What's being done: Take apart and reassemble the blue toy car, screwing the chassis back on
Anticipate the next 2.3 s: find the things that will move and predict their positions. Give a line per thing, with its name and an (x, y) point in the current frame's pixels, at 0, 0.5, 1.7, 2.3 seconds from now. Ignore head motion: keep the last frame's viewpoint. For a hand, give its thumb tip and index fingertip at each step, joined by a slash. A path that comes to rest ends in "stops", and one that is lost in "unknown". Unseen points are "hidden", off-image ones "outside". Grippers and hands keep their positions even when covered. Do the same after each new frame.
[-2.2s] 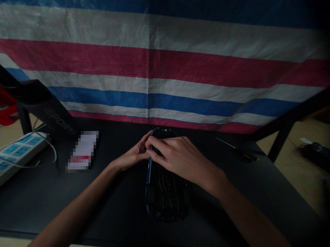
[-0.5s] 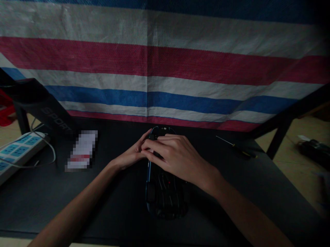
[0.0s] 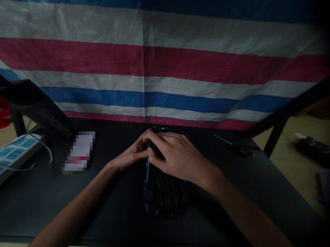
right hand: (149, 149)/(145, 144) (148, 152)/(139, 144) (150, 150)/(149, 146) (147, 155)/(146, 152)

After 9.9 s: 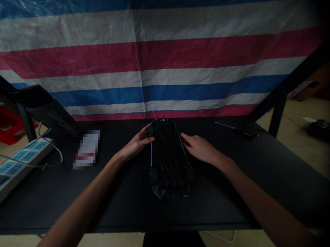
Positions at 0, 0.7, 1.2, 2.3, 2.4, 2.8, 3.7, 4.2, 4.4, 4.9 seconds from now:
small black-handled screwdriver: hidden hidden hidden (190, 134) (193, 130) (202, 127) (188, 130) (187, 129) (187, 125) (190, 127)
right hand: (183, 143)/(181, 143) (183, 142)/(180, 142) (184, 144)/(183, 144) (187, 134)/(186, 130) (189, 129)/(190, 127) (202, 121)/(201, 123) (185, 129)/(181, 127) (183, 130)/(177, 128) (183, 127)/(180, 126) (183, 127)/(181, 122)

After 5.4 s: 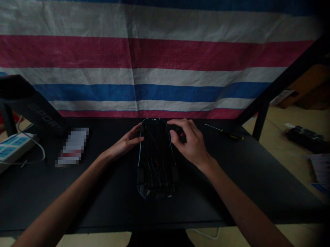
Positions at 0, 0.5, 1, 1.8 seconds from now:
right hand: (173, 131)/(167, 125) (175, 128)/(171, 124) (179, 127)/(173, 123) (177, 129)/(171, 126)

